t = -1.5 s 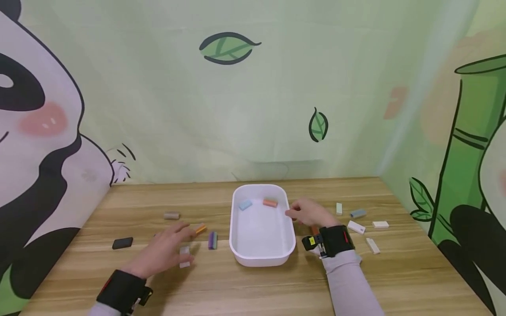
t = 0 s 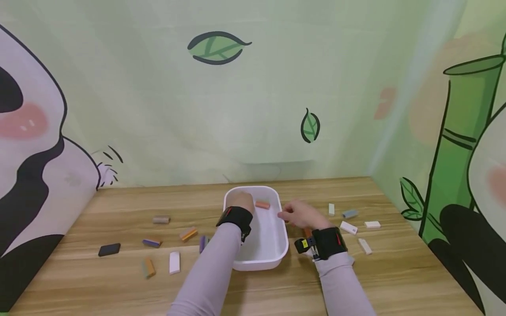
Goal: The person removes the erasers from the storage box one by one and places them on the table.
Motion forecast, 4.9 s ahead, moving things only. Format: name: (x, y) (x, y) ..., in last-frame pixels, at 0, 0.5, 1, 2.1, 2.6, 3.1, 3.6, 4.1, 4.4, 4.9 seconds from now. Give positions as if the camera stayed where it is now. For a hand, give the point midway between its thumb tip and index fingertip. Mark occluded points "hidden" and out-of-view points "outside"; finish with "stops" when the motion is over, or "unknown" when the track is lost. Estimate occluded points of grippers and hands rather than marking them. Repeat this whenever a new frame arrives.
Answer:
left hand: (246, 200) (245, 200) (253, 195) (203, 206) (203, 209) (212, 196) (236, 189) (258, 197) (261, 201) (263, 204)

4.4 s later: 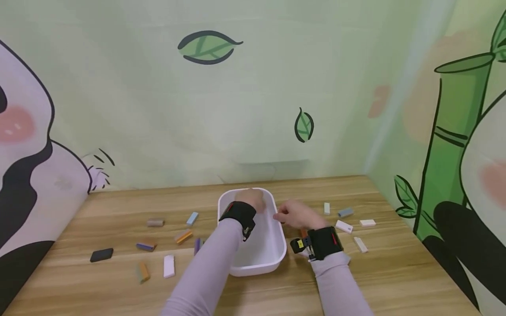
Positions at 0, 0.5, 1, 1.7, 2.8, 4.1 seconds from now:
left hand: (256, 202) (258, 204) (257, 204) (187, 186) (142, 222) unknown

